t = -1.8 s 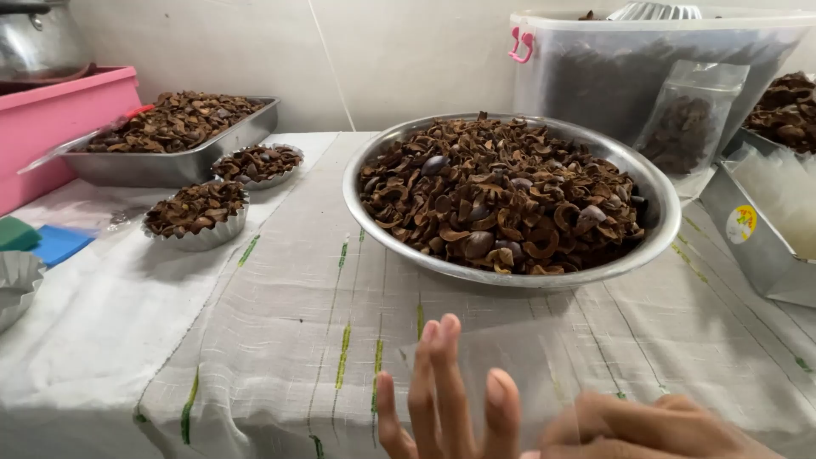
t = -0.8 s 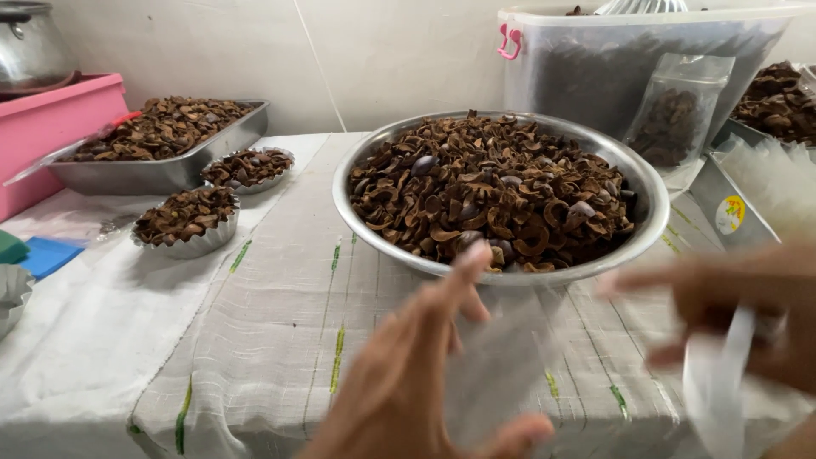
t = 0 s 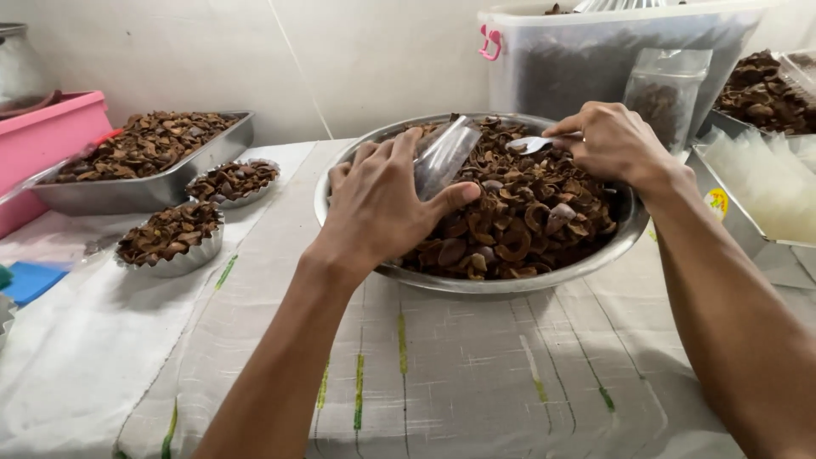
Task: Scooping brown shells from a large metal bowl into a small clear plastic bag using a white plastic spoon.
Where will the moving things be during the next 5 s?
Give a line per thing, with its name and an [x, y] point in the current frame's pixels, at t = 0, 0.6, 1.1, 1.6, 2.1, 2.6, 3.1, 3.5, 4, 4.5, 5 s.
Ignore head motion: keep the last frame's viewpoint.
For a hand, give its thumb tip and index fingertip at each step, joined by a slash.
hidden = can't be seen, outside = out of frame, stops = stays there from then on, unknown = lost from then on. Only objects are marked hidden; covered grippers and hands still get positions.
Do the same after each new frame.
small clear plastic bag: [441, 161] [453, 160] [451, 154] [443, 148] [444, 157] [444, 157] [454, 149] [449, 149] stops
white plastic spoon: [551, 140] [573, 100] [506, 109] [515, 91] [602, 153] [592, 138] [569, 93] [542, 96] [558, 128] [550, 128] [568, 123]
left hand: [480, 196]/[420, 126] [484, 202]/[432, 104] [484, 205]/[433, 101] [479, 204]/[421, 96] [478, 200]/[424, 100] [478, 203]/[427, 102] [488, 197]/[440, 102] [486, 190]/[436, 98] stops
right hand: [559, 144]/[547, 137] [580, 107]/[565, 97] [503, 128]/[490, 108] [521, 106]/[510, 87] [597, 161]/[592, 159] [590, 142]/[583, 142] [573, 104]/[564, 96] [544, 112]/[537, 91] [564, 136]/[561, 124] [563, 136]/[558, 125] [582, 122]/[578, 118]

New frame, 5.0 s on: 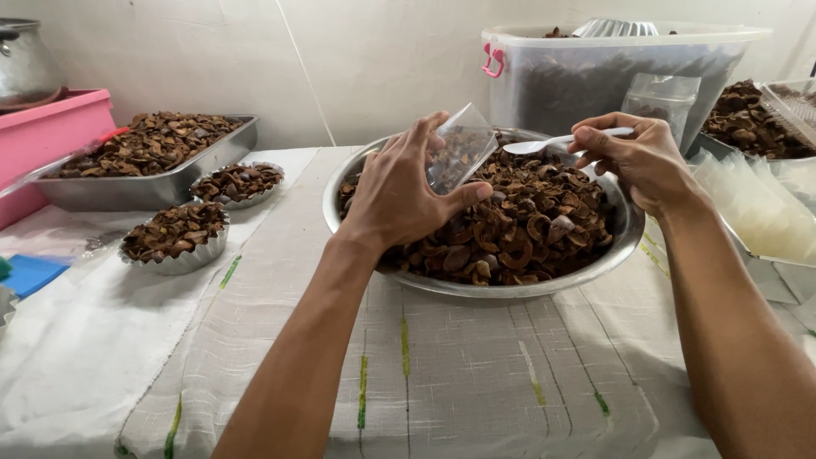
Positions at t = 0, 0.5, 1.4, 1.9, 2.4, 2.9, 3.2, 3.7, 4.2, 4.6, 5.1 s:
white plastic spoon: [567, 139] [601, 134] [588, 142] [588, 148] [587, 143] [587, 145] [592, 144] [590, 145] [557, 142] [560, 129] [556, 152]
right hand: [581, 138]/[577, 135] [619, 105]/[608, 122] [604, 117]/[591, 135] [599, 122]/[588, 140] [603, 118]/[591, 134] [602, 121]/[590, 138] [609, 118]/[599, 135] [599, 120]/[587, 140] [569, 126]/[558, 142] [590, 111]/[568, 125] [566, 143]/[559, 146]

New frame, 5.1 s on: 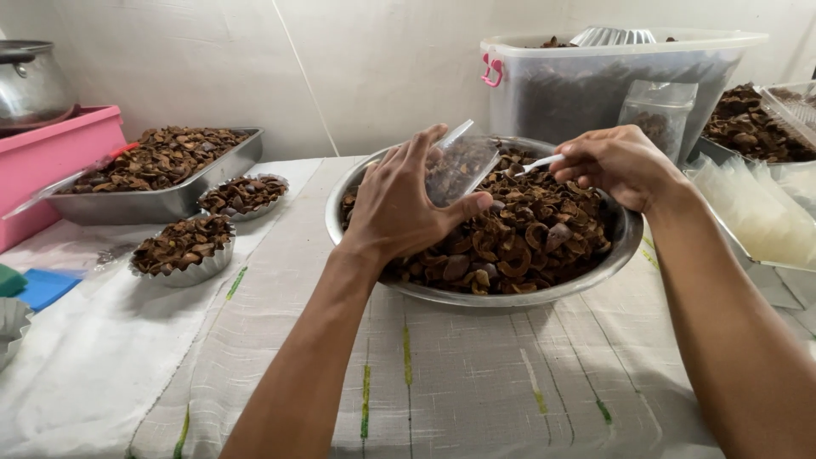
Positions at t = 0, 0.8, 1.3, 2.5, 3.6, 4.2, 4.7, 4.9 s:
white plastic spoon: [553, 159] [553, 158] [571, 171] [551, 128] [551, 167] [544, 163] [544, 161] [545, 156]
right hand: [563, 151]/[556, 154] [558, 155]/[552, 163] [570, 168]/[568, 177] [546, 137]/[539, 142] [547, 176]/[542, 173] [536, 174]/[535, 167] [539, 168]/[534, 161] [542, 163]/[539, 155]

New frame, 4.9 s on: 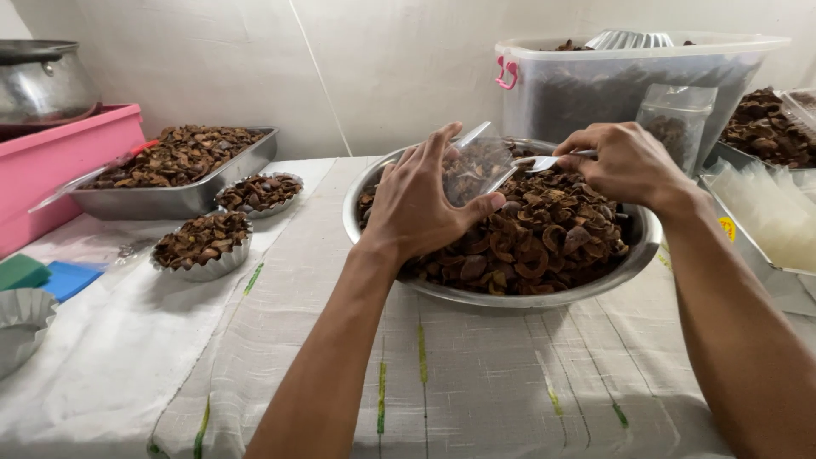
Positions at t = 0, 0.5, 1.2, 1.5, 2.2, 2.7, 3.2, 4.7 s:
white plastic spoon: [561, 158] [558, 130] [560, 168] [569, 167] [566, 173] [565, 173] [562, 167] [565, 175]
right hand: [558, 165]/[554, 157] [551, 139]/[548, 139] [557, 176]/[558, 168] [566, 179]/[568, 167] [558, 183]/[556, 174] [559, 179]/[555, 176] [558, 174]/[556, 168] [560, 182]/[556, 176]

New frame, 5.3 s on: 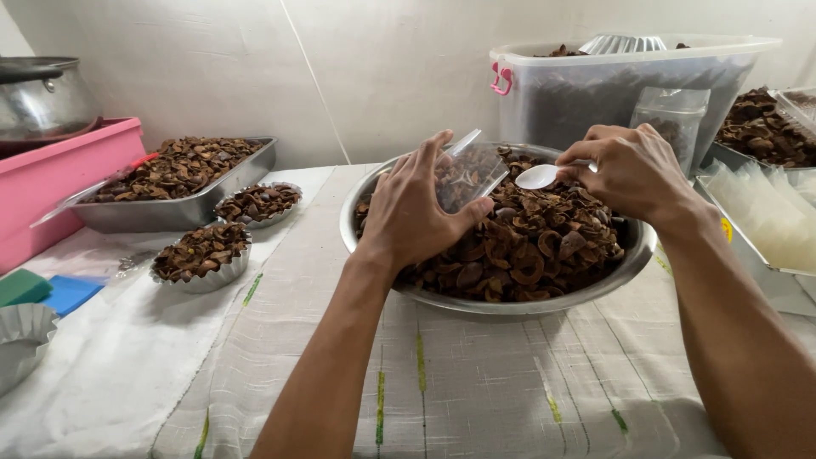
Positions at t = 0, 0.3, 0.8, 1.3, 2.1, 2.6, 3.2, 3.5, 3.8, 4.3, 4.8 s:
small clear plastic bag: [468, 173] [468, 173] [469, 175] [468, 174] [469, 174] [469, 175] [470, 180] [468, 177] [468, 176] [467, 173] [452, 191]
white plastic spoon: [561, 170] [549, 181] [556, 170] [559, 147] [546, 143] [551, 168] [563, 163] [554, 156] [554, 158] [569, 148] [565, 161]
left hand: [490, 207]/[448, 130] [490, 208]/[449, 131] [490, 208]/[449, 131] [491, 207]/[450, 133] [493, 207]/[450, 133] [489, 210]/[453, 134] [490, 211]/[454, 136] [488, 211]/[451, 136] [487, 209]/[453, 137] [489, 208]/[452, 133] [479, 252]/[422, 153]
right hand: [558, 179]/[554, 168] [541, 188]/[536, 182] [547, 172]/[547, 169] [560, 152]/[558, 141] [545, 153]/[543, 135] [548, 170]/[552, 164] [561, 161]/[563, 156] [563, 168]/[563, 159] [563, 153]/[562, 148] [591, 134]/[588, 140] [588, 136]/[588, 140]

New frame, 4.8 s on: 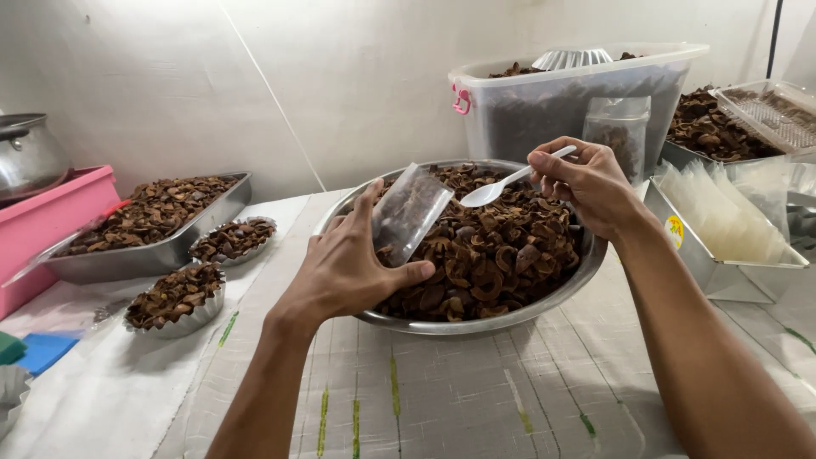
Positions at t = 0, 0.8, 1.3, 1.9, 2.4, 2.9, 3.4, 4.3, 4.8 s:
small clear plastic bag: [408, 215] [405, 213] [412, 216] [432, 216] [448, 186] [434, 169] [423, 184] [417, 192] [413, 192]
white plastic spoon: [516, 176] [523, 167] [490, 137] [449, 206] [458, 158] [442, 143] [529, 125] [475, 148] [527, 165]
left hand: [436, 272]/[378, 181] [426, 264]/[381, 230] [429, 271]/[384, 222] [440, 262]/[401, 207] [438, 253]/[403, 178] [407, 240]/[389, 168] [427, 225]/[388, 174] [433, 239]/[397, 197] [430, 235]/[386, 199]
right hand: [534, 152]/[536, 155] [546, 139]/[539, 154] [531, 110]/[515, 121] [464, 180]/[457, 188] [470, 138]/[466, 144] [449, 118]/[447, 127] [559, 98]/[535, 114] [519, 123]/[488, 132] [544, 135]/[534, 152]

